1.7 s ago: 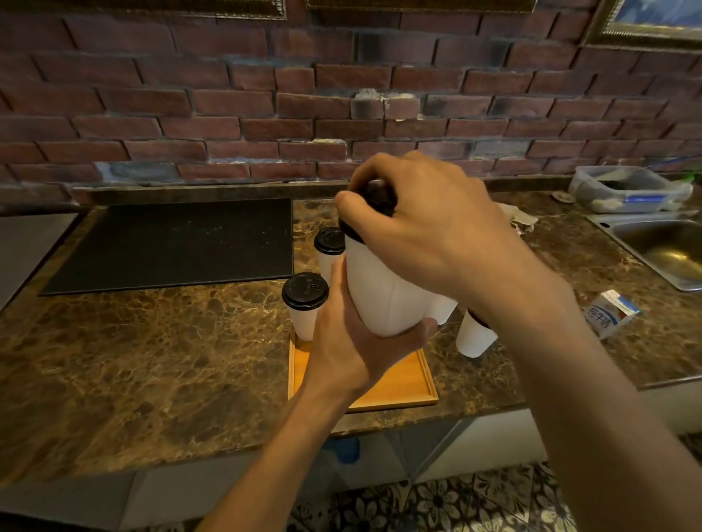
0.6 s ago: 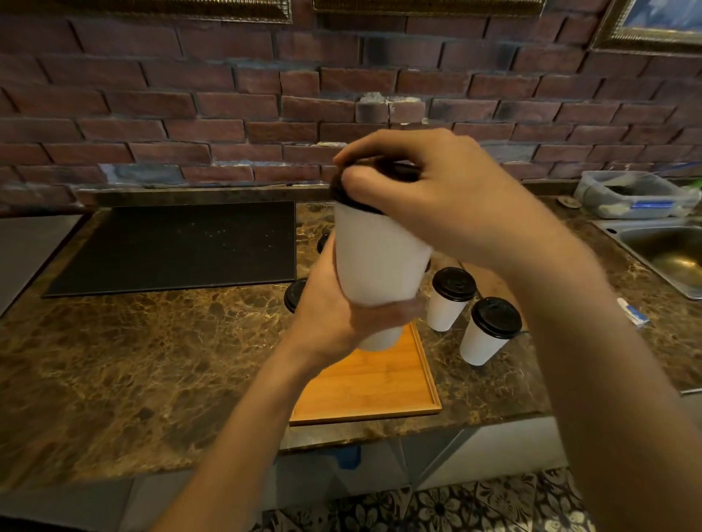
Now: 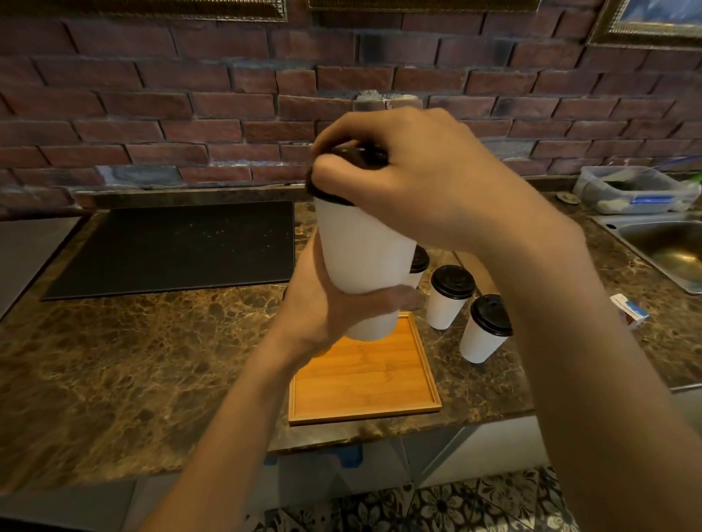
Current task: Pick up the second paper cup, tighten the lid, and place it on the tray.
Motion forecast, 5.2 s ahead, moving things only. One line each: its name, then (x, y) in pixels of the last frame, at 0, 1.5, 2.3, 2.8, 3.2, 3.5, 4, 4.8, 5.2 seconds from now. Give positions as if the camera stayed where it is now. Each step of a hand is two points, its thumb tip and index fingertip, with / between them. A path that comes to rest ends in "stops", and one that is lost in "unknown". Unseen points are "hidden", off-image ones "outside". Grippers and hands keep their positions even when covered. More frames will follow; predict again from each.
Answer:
white paper cup with black lid: (366, 241) (367, 236) (357, 228) (371, 231) (367, 236) (368, 234) (376, 231) (376, 227) (377, 212)
left hand: (411, 298)/(377, 220) (393, 297)/(375, 230) (388, 274)/(356, 214) (394, 271)/(363, 218) (392, 272)/(357, 223) (394, 276)/(361, 222) (386, 280)/(375, 211) (395, 282)/(374, 206) (405, 266)/(365, 186)
right hand: (307, 157)/(309, 157) (315, 155)/(298, 155) (421, 143)/(425, 81) (340, 234)/(370, 186) (336, 228)/(373, 191) (339, 228)/(373, 189) (363, 230)/(363, 195) (369, 238)/(366, 190) (346, 229)/(378, 177)

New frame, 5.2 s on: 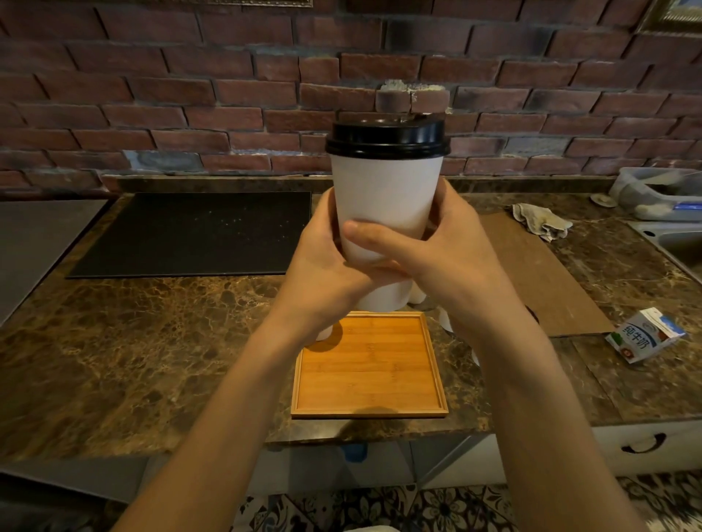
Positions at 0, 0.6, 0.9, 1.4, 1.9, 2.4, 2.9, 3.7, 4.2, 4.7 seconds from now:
white paper cup with black lid: (385, 208) (393, 206) (396, 218) (391, 206) (392, 202) (395, 202) (393, 225) (389, 201) (398, 199) (408, 195)
left hand: (412, 268)/(374, 180) (407, 274)/(387, 178) (399, 286)/(391, 190) (406, 270)/(381, 174) (407, 265)/(366, 170) (412, 276)/(392, 181) (398, 294)/(405, 218) (409, 268)/(380, 176) (395, 267)/(387, 185) (407, 253)/(397, 178)
right hand: (349, 226)/(389, 171) (365, 230)/(392, 162) (383, 253)/(383, 184) (375, 234)/(386, 169) (358, 221)/(398, 161) (376, 230)/(397, 157) (392, 268)/(381, 192) (365, 224)/(401, 156) (382, 224)/(402, 154) (409, 214)/(401, 160)

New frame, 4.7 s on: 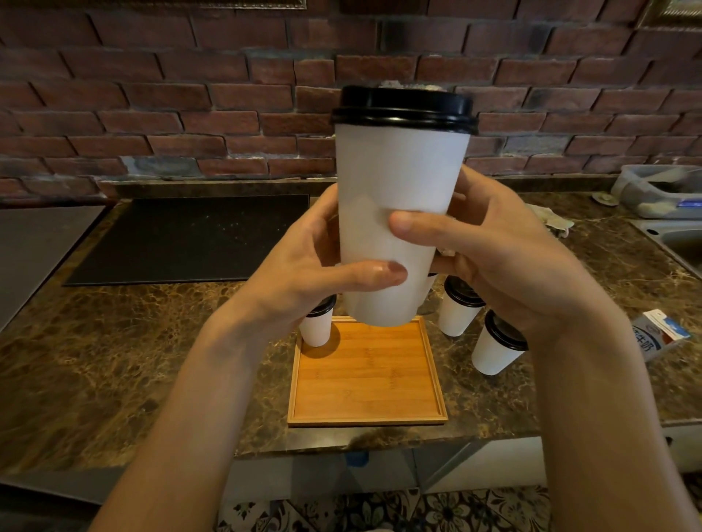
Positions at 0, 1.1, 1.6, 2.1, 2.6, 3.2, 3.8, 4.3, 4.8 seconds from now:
white paper cup with black lid: (395, 204) (393, 182) (398, 201) (388, 196) (382, 183) (387, 186) (384, 199) (378, 190) (382, 186)
left hand: (394, 266)/(386, 186) (404, 252)/(371, 158) (396, 277)/(392, 185) (401, 269)/(382, 174) (412, 261)/(363, 156) (396, 268)/(380, 176) (401, 279)/(381, 183) (405, 261)/(363, 165) (397, 266)/(364, 158)
right hand: (393, 226)/(388, 167) (368, 207)/(411, 136) (401, 236)/(394, 170) (375, 232)/(391, 154) (347, 214)/(398, 143) (370, 225)/(396, 142) (378, 237)/(384, 157) (340, 222)/(393, 158) (351, 213)/(402, 140)

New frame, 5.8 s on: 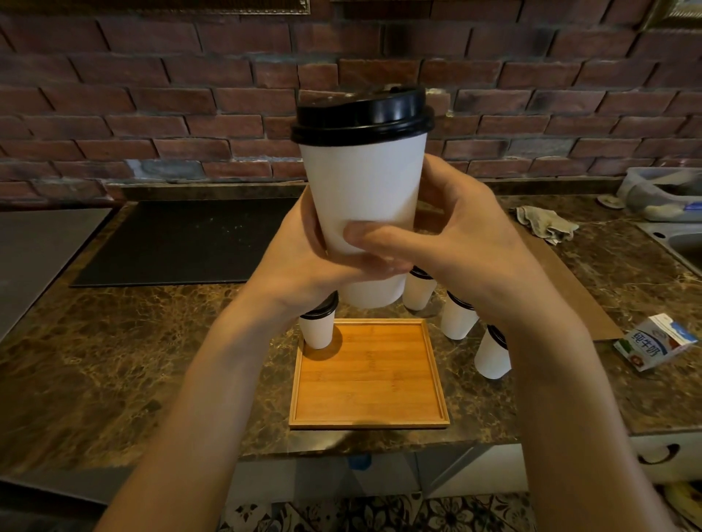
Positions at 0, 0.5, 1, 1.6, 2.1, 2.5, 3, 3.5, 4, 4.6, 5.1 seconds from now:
white paper cup with black lid: (366, 194) (370, 196) (373, 199) (368, 209) (363, 193) (371, 198) (377, 201) (376, 219) (371, 199) (385, 198) (386, 214)
left hand: (394, 275)/(367, 184) (400, 266)/(366, 177) (398, 281)/(376, 186) (386, 285)/(374, 196) (406, 266)/(361, 173) (400, 270)/(367, 177) (398, 285)/(378, 181) (392, 290)/(381, 193) (402, 268)/(365, 168) (394, 271)/(375, 172) (401, 285)/(379, 176)
right hand: (349, 233)/(377, 154) (328, 231)/(390, 161) (350, 241)/(381, 159) (357, 251)/(371, 174) (333, 227)/(379, 146) (329, 221)/(384, 149) (350, 238)/(374, 159) (363, 255)/(373, 169) (338, 223)/(388, 146) (370, 223)/(392, 148) (381, 245)/(383, 172)

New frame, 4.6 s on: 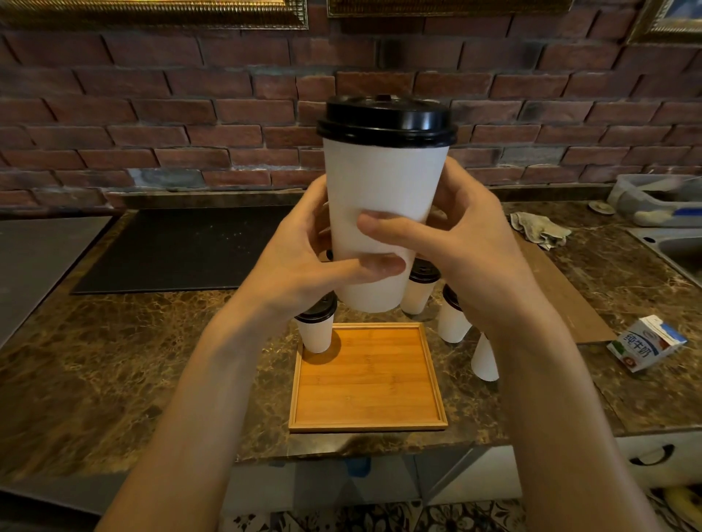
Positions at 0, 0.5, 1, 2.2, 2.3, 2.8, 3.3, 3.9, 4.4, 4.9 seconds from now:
white paper cup with black lid: (382, 201) (383, 216) (379, 208) (378, 218) (374, 217) (359, 219) (356, 220) (384, 279) (391, 344) (385, 368)
left hand: (391, 269)/(371, 177) (397, 283)/(375, 181) (407, 263)/(359, 168) (402, 286)/(368, 182) (400, 285)/(365, 180) (391, 282)/(344, 186) (383, 283)/(343, 186) (280, 332)/(262, 295) (267, 396)/(249, 372) (270, 397)/(249, 375)
right hand: (367, 224)/(387, 155) (378, 244)/(379, 177) (353, 225)/(385, 170) (372, 245)/(373, 180) (367, 243)/(371, 178) (334, 249)/(368, 179) (333, 257)/(366, 175) (361, 308)/(395, 249) (370, 367)/(399, 321) (363, 393)/(395, 350)

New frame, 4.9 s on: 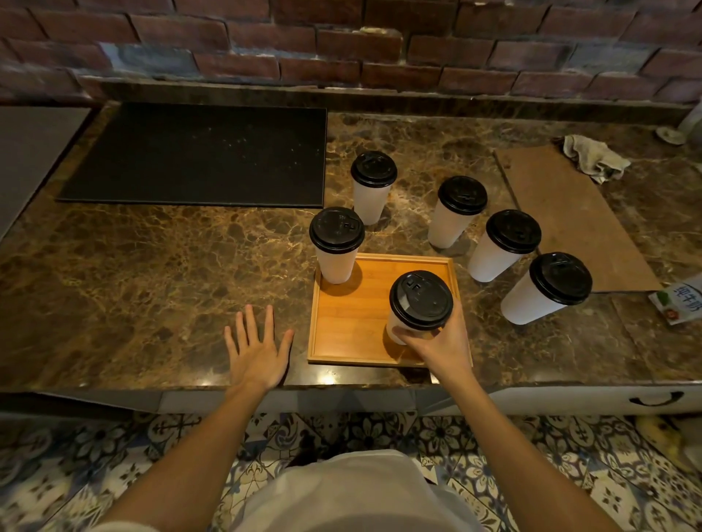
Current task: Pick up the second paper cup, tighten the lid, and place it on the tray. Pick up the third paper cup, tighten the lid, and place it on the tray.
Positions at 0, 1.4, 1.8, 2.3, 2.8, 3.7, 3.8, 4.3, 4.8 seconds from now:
white paper cup with black lid: (417, 309) (333, 319) stops
white paper cup with black lid: (372, 188) (372, 188) (372, 188) (372, 182) (375, 161) (560, 33) (592, 60) (598, 144) (518, 168)
left hand: (287, 328)/(264, 303) (287, 315)/(265, 293) (289, 298)/(264, 281) (286, 297)/(263, 283) (286, 298)/(262, 281) (292, 301)/(268, 288) (291, 306)/(269, 293) (274, 232)/(258, 194) (522, 304)/(485, 141)
right hand: (390, 333)/(429, 290) (376, 250)/(405, 203) (368, 197)/(422, 164) (349, 199)/(388, 181) (352, 175)/(389, 154) (503, 62)/outside (532, 95)/(590, 8) (535, 204)/(597, 70) (466, 245)/(554, 107)

